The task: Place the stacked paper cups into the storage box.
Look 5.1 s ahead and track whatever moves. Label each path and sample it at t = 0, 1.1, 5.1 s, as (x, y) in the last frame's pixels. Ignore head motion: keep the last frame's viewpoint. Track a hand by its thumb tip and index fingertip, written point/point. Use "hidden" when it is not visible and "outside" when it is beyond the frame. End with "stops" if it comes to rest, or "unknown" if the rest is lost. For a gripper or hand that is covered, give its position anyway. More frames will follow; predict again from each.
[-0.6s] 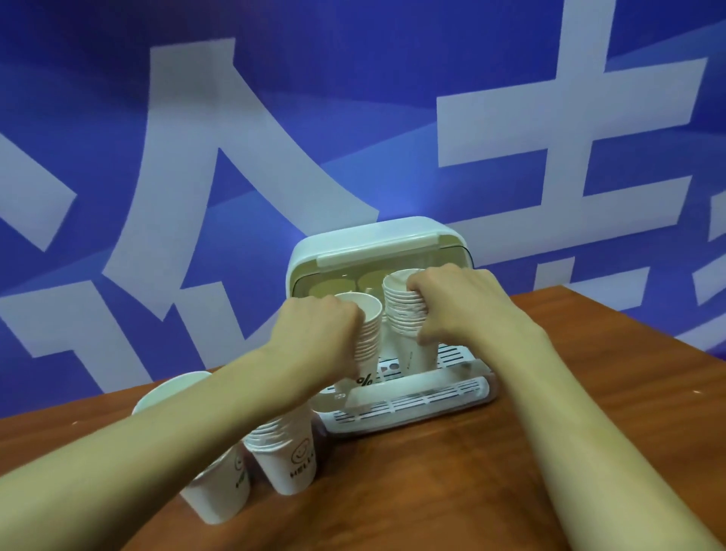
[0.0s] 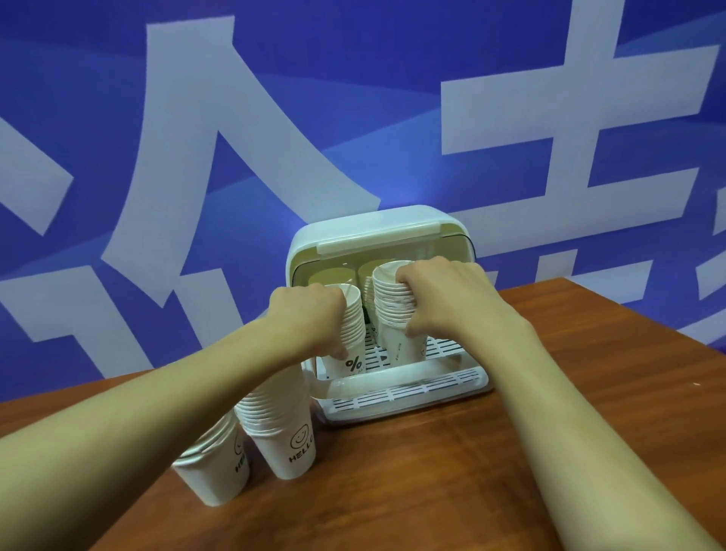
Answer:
paper cup stack with crumpled rims: (396, 314) (382, 321) (384, 308)
left hand: (349, 351)/(327, 321) (352, 341)/(337, 298) unknown
right hand: (408, 321)/(407, 297) (397, 319)/(392, 299) unknown

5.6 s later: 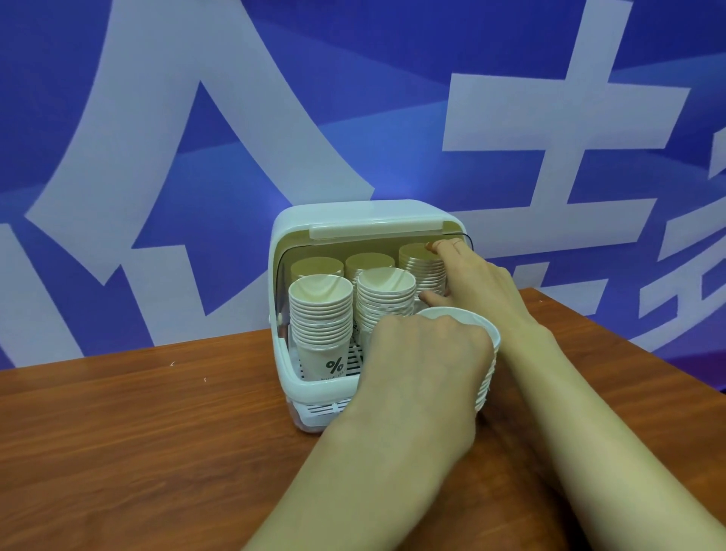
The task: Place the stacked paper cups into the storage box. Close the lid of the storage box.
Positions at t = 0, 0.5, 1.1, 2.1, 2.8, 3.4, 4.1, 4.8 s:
white HELLO paper cup stack: hidden (475, 349) (489, 289) (455, 305) (443, 315) stops
clear storage box lid with white handle: (374, 237) (374, 237) (374, 237) (374, 237) (374, 237) (370, 232) (376, 237) (391, 281)

